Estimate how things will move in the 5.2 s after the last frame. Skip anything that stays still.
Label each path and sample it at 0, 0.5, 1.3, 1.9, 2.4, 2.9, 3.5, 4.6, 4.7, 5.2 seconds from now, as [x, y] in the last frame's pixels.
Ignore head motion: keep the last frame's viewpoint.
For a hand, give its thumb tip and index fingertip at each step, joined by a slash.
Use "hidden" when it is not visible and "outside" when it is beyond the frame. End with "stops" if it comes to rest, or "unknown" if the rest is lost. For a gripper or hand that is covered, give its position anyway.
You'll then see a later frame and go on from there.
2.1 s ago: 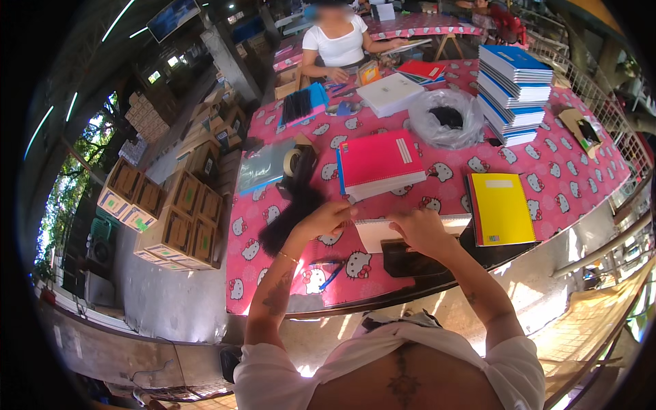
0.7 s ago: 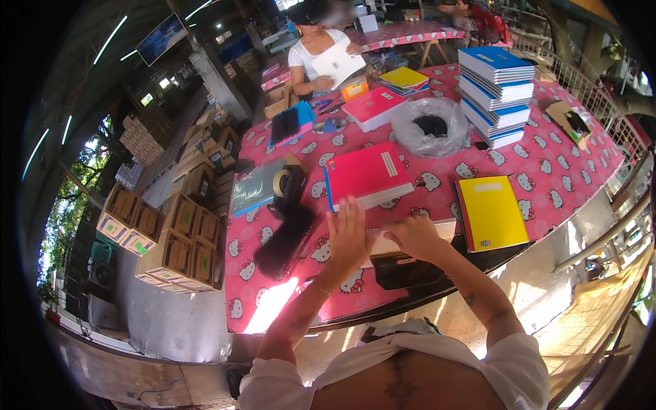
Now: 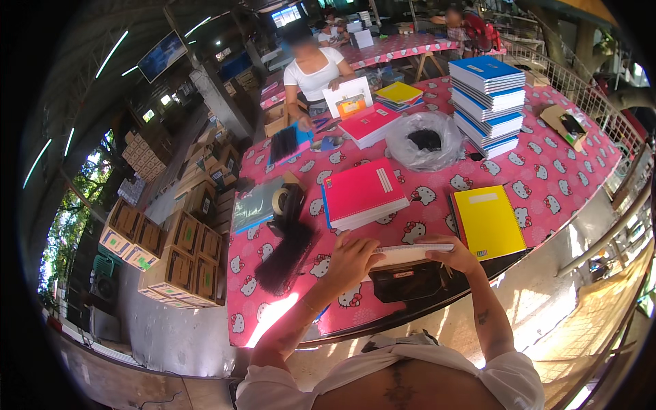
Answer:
white spiral notebook: [408, 255] [405, 254] [400, 253] [400, 250] [405, 261] [415, 254] [408, 253] [488, 217] [490, 218] [484, 221]
blue-handled pliers: [326, 301] [326, 301] [326, 301] [326, 301] [326, 301] [315, 297] [352, 259] [330, 287] stops
left hand: [381, 256]/[375, 250] [386, 246]/[357, 217] [404, 242]/[388, 210] [433, 275]/[430, 240] [394, 279]/[400, 265] [326, 296]/[320, 287] [353, 258]/[359, 261] [353, 253]/[352, 241] [408, 252]/[407, 236] [478, 254]/[461, 240]
right hand: [427, 256]/[420, 241] [425, 253]/[418, 243] [423, 258]/[419, 247] [426, 259]/[423, 247] [411, 305]/[421, 292] [373, 250]/[371, 237] [374, 241]/[378, 236] [462, 234]/[456, 232] [465, 237]/[458, 234] [507, 224]/[509, 219]

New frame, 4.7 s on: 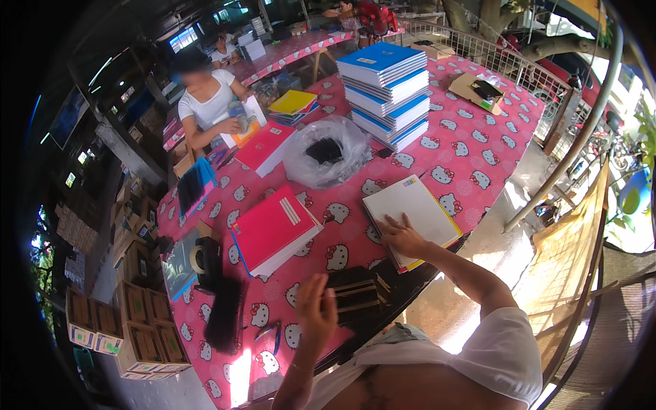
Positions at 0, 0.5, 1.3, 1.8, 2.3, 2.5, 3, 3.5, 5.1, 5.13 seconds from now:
pink spiral notebook: [275, 228] [275, 228] [263, 226] [348, 265] [352, 267] [352, 266] [329, 279] [329, 291] [322, 294] [322, 294]
left hand: [331, 291]/[324, 276] [410, 255]/[388, 245] [266, 246]/[263, 245] [328, 269]/[329, 263] [329, 282]/[334, 272] [329, 278]/[334, 268] [283, 308]/[264, 291] [239, 305]/[233, 299] [270, 307]/[264, 297] [270, 306]/[264, 297]
right hand: [391, 242]/[383, 240] [434, 211]/[435, 205] [349, 305]/[336, 280] [380, 274]/[380, 260] [380, 273]/[380, 263] [382, 271]/[381, 261] [357, 286]/[364, 262] [366, 280]/[378, 249] [281, 302]/[274, 294] [281, 302]/[274, 295]

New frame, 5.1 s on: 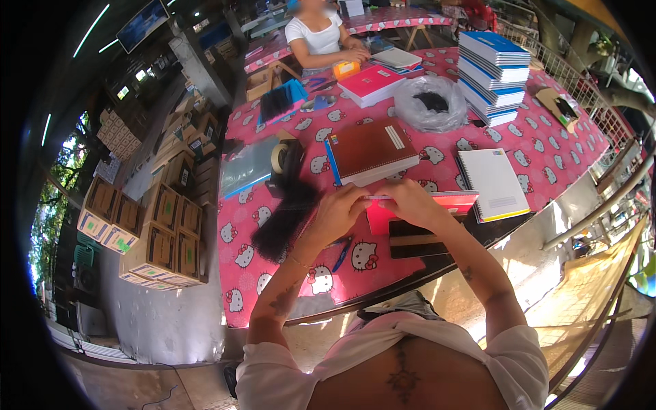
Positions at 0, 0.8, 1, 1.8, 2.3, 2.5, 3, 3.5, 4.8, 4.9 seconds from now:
left hand: [370, 205]/[366, 194] [370, 201]/[370, 193] [372, 203]/[369, 192] [380, 201]/[372, 182] [389, 215]/[367, 188] [399, 216]/[376, 186] [393, 203]/[387, 192] [411, 215]/[393, 187] [432, 207]/[421, 171] [436, 230]/[429, 196]
right hand: [383, 204]/[378, 194] [382, 207]/[377, 196] [401, 205]/[394, 197] [405, 201]/[398, 193] [400, 206]/[393, 193] [396, 204]/[390, 184] [439, 198]/[438, 165] [442, 213]/[434, 198] stops

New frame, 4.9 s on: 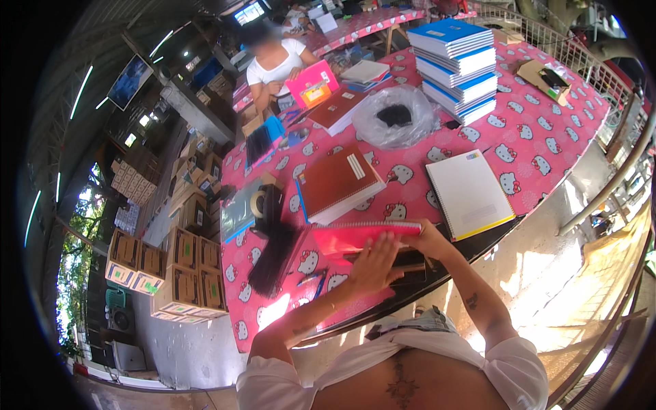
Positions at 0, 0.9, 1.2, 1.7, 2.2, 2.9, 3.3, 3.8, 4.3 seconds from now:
pink spiral notebook: [365, 237] [371, 233] [381, 244] [385, 244] [381, 250] [474, 193] stops
brown spiral notebook: [338, 179] [338, 179] [338, 179] [338, 179] [338, 179] [338, 179] [336, 180] [362, 186] [386, 232]
blue-handled pliers: [316, 281] [316, 281] [316, 281] [330, 279] [323, 262] [318, 283] [316, 291] stops
left hand: [398, 259]/[385, 227] [392, 277]/[373, 251] [349, 276]/[344, 261] [318, 272]/[332, 270] [325, 264]/[334, 260] [326, 257]/[320, 243] [345, 207]/[342, 196] [338, 174]/[336, 167] [380, 227]/[375, 220]
right hand: [397, 240]/[390, 227] [396, 249]/[397, 239] [369, 299]/[360, 289] [348, 243]/[348, 235] [343, 247]/[344, 239] [486, 173]/[496, 162] [485, 171]/[496, 156] [413, 205]/[421, 177] [415, 246]/[420, 227]

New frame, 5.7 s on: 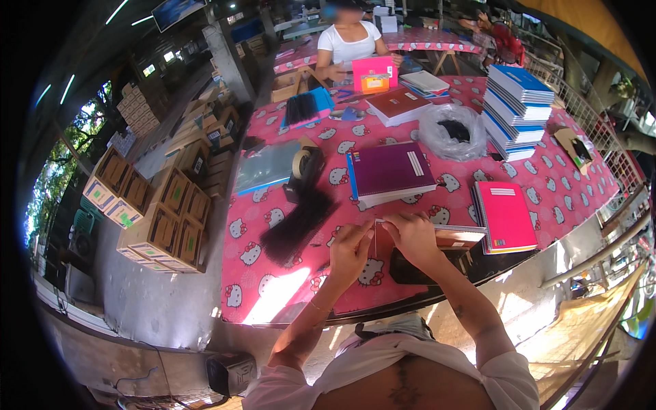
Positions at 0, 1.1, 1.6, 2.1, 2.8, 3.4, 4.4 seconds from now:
left hand: [372, 232]/[371, 225] [378, 226]/[376, 216] [378, 227]/[379, 218] [376, 225]/[371, 204] [401, 233]/[382, 201] [410, 223]/[396, 188] [429, 243]/[425, 218]
right hand: [388, 225]/[391, 222] [388, 229]/[389, 223] [402, 229]/[399, 221] [404, 229]/[401, 222] [424, 229]/[422, 219] [425, 231]/[422, 219] [449, 244]/[446, 228]

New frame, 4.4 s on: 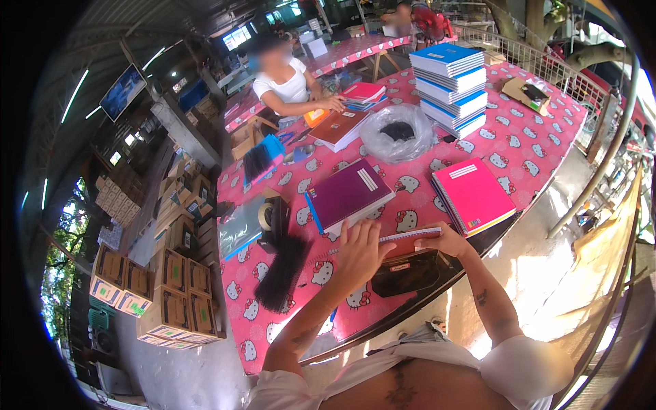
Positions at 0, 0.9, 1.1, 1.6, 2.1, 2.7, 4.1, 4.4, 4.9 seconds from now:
brown spiral notebook: [392, 247] [384, 243] [380, 245] [386, 243] [407, 247] [403, 237] [471, 196] stops
blue-handled pliers: [333, 313] [333, 313] [333, 313] [333, 313] [326, 298] [352, 259] [335, 289] stops
left hand: [395, 253]/[383, 231] [414, 251]/[402, 219] [417, 245]/[403, 212] [418, 281]/[397, 259] [342, 300]/[330, 285] [343, 252]/[356, 251] [350, 218]/[350, 208] [335, 193]/[336, 185] [372, 217]/[366, 202]
right hand: [416, 246]/[409, 232] [411, 245]/[404, 234] [410, 246]/[403, 233] [414, 249]/[413, 240] [380, 281]/[369, 267] [372, 233]/[375, 227] [412, 208]/[404, 189] [387, 197]/[387, 165] [375, 197]/[380, 189]

